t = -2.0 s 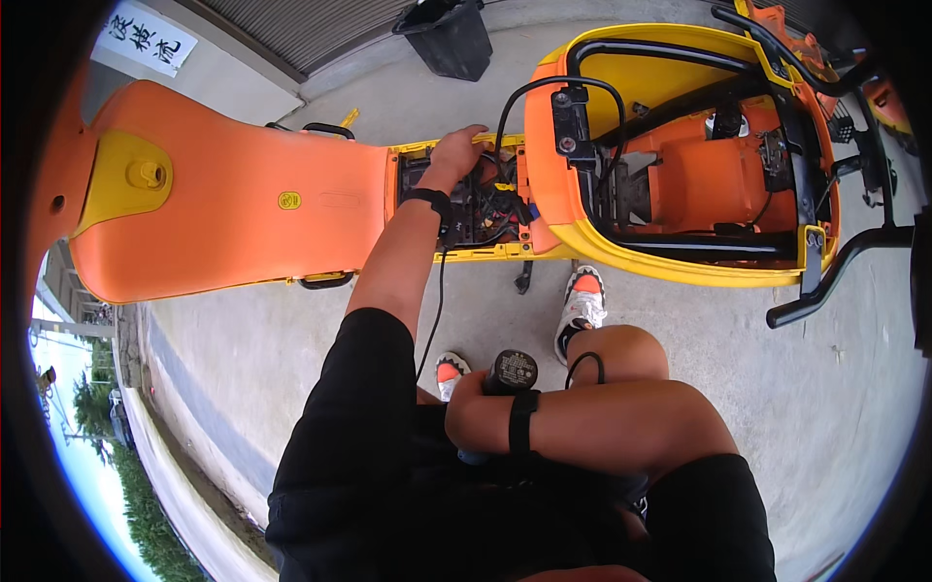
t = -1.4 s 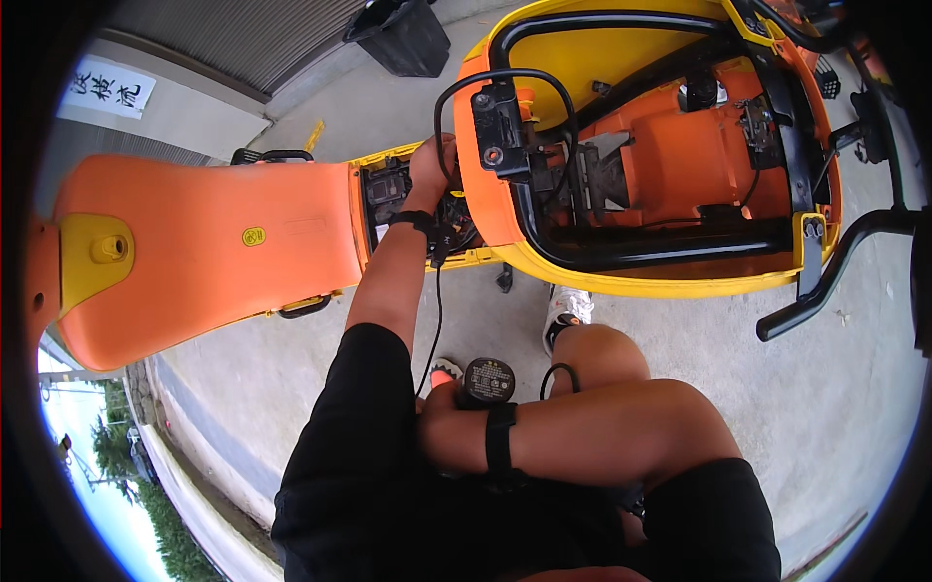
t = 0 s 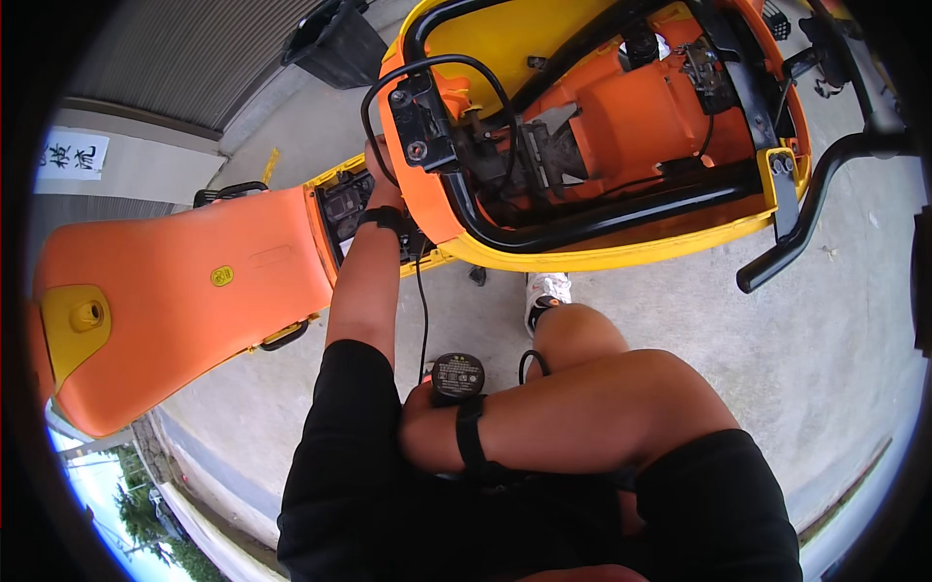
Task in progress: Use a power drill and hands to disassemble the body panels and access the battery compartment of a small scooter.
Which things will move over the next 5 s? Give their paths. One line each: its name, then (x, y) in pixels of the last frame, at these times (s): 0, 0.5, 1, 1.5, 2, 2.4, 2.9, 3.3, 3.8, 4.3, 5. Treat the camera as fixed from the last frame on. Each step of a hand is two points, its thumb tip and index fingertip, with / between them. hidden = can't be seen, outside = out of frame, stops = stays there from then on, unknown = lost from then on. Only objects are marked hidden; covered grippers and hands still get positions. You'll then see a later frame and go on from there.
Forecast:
blue and black cordless drill: (454, 386) (450, 380) (450, 376) (471, 344) (505, 504) (385, 420) (392, 326) (376, 293) (362, 291) (353, 284) (353, 286)
handful of small black screws: hidden (259, 193) (301, 390) (376, 532) (382, 534) (318, 509) (306, 407) (265, 411) (282, 387) (278, 357) (282, 361)
left hand: (389, 135)/(397, 140) (252, 178)/(257, 185) (221, 511)/(241, 521) (360, 513)/(368, 514) (374, 528)/(373, 518) (308, 503)/(304, 492) (289, 401)/(286, 379) (240, 409)/(230, 391) (258, 375)/(260, 375) (257, 355)/(257, 352) (259, 356)/(260, 356)
right hand: (466, 443)/(461, 426) (433, 446)/(424, 434) (454, 420)/(447, 415) (467, 363)/(464, 358) (549, 519)/(471, 482) (412, 422)/(357, 410) (364, 326)/(368, 326) (347, 298)/(354, 290) (342, 299)/(350, 292) (338, 290)/(346, 288) (338, 292)/(347, 290)

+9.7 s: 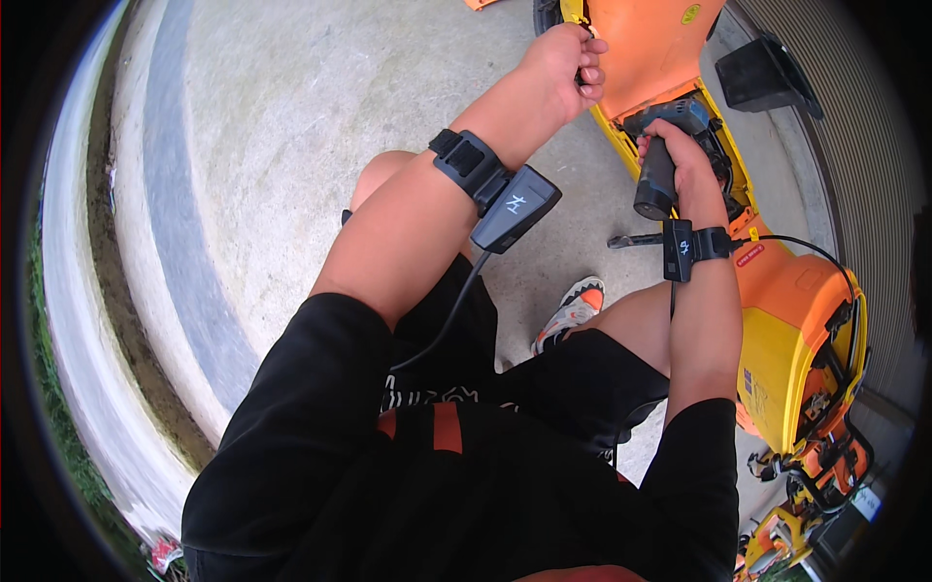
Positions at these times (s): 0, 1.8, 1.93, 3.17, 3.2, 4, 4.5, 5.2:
blue and black cordless drill: (660, 150) (738, 231) (737, 228) (728, 233) (729, 233) (739, 272) (740, 274) (730, 221)
handful of small black screws: (580, 77) hidden hidden hidden hidden hidden hidden (616, 127)
left hand: (588, 42)/(598, 49) (591, 113)/(589, 124) (595, 111)/(590, 121) (511, 172)/(511, 179) (508, 175)/(509, 182) (530, 215)/(527, 222) (575, 212)/(563, 190) (620, 115)/(622, 125)
right hand: (648, 127)/(646, 134) (760, 215)/(747, 208) (761, 213)/(749, 208) (754, 214)/(743, 209) (754, 215)/(743, 210) (759, 247)/(750, 240) (757, 248)/(745, 242) (742, 196)/(728, 190)

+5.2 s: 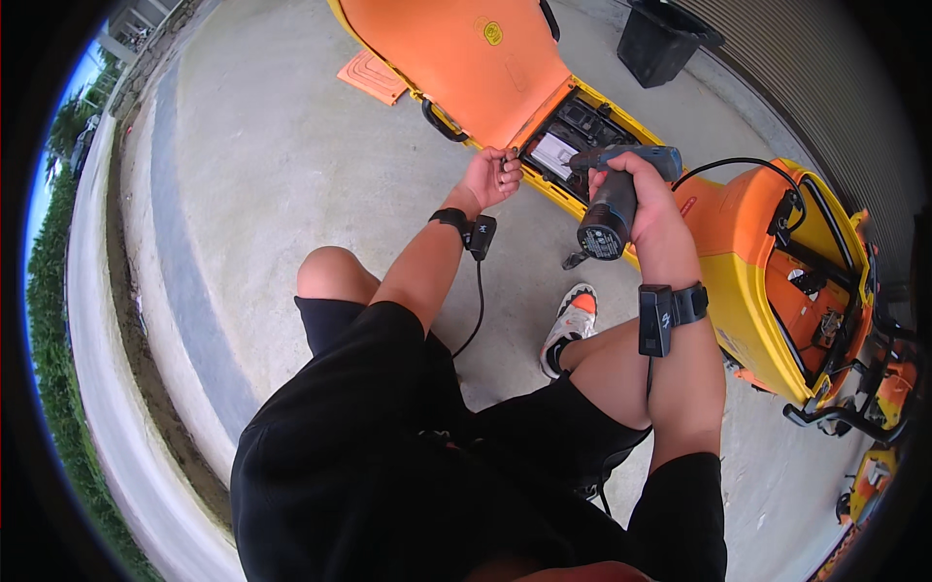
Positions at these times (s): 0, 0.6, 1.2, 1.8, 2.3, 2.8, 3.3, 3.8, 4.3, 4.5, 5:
blue and black cordless drill: (617, 189) (586, 175) (582, 183) (576, 180) (574, 179) (574, 177) (574, 176) (576, 177) (574, 177) (575, 177) (592, 171)
handful of small black screws: (502, 162) (460, 144) (485, 126) (486, 128) (485, 134) (487, 134) (487, 135) (490, 137) (490, 139) (489, 141) (488, 153)
left hand: (503, 150)/(506, 158) (454, 129)/(458, 124) (477, 106)/(480, 106) (476, 109)/(480, 109) (476, 114)/(479, 113) (478, 113)/(480, 113) (481, 115)/(485, 116) (485, 115)/(490, 116) (487, 116)/(494, 118) (486, 117)/(494, 118) (502, 120)/(503, 128)
right hand: (611, 160)/(606, 163) (570, 155)/(567, 156) (563, 167)/(565, 170) (558, 167)/(559, 172) (555, 165)/(557, 172) unknown

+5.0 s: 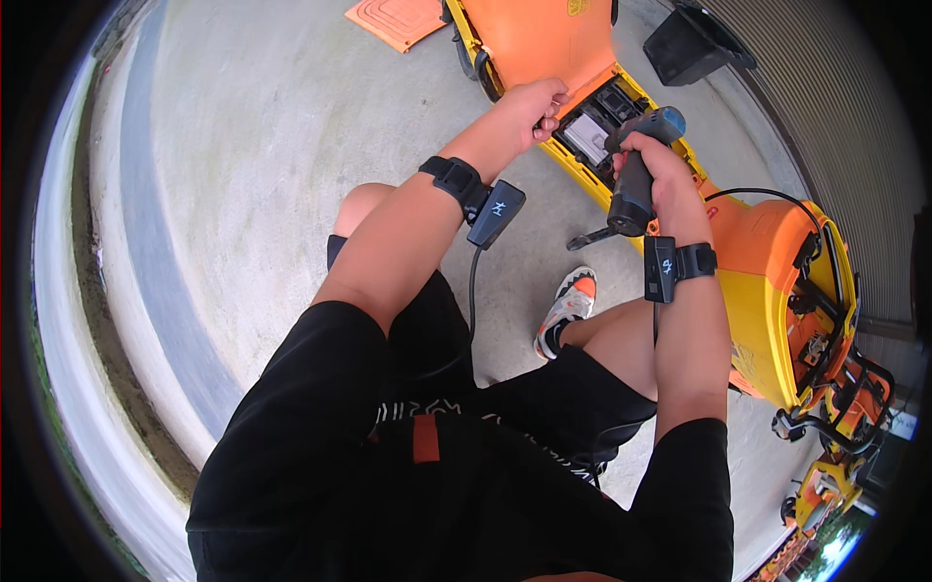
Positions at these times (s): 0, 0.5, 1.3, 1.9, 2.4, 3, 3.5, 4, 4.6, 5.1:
blue and black cordless drill: (638, 164) (666, 161) (691, 189) (692, 190) (686, 187) stops
handful of small black screws: (540, 124) (536, 158) hidden hidden hidden hidden hidden hidden hidden hidden
left hand: (562, 93)/(561, 102) (554, 143)/(561, 153) (573, 149)/(557, 140) stops
right hand: (623, 142)/(622, 147) (672, 132)/(667, 134) (707, 165)/(699, 165) (706, 166)/(699, 167) (700, 164)/(694, 163) (696, 164)/(691, 163) (698, 166)/(691, 166) (696, 165)/(691, 165) stops

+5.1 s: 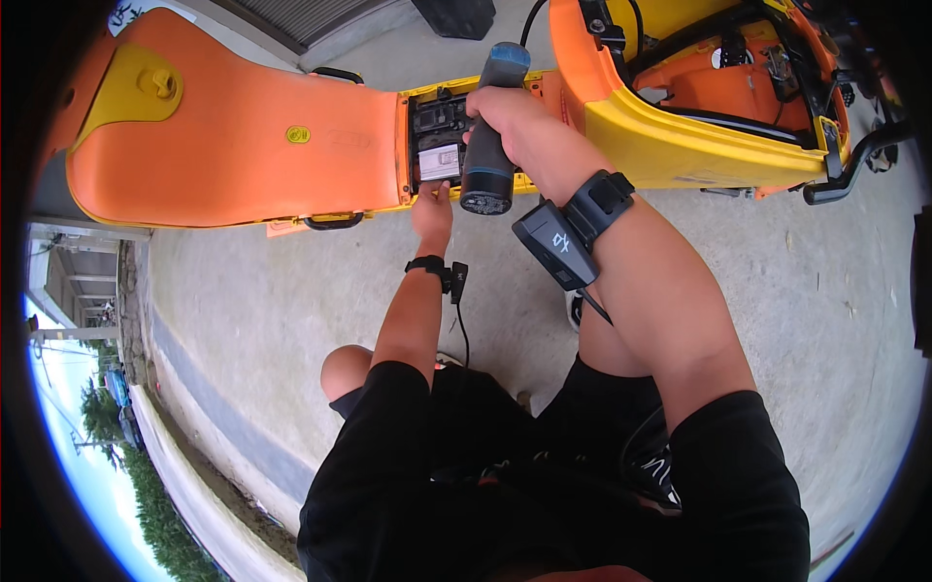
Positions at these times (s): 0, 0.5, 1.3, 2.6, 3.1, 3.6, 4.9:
blue and black cordless drill: (492, 131) (493, 133) (492, 135) (489, 137) (489, 139) (489, 137) (474, 144)
left hand: (447, 184)/(434, 188) (449, 184)/(439, 187) (444, 179)/(439, 188) (440, 178)/(440, 185) (451, 184)/(444, 186) (445, 184)/(437, 184) (411, 176)/(420, 183)
right hand: (468, 109)/(475, 108) (468, 110)/(476, 108) (467, 111)/(475, 111) (463, 117)/(471, 115) (462, 119)/(470, 116) (463, 117)/(471, 115) (449, 127)/(459, 124)

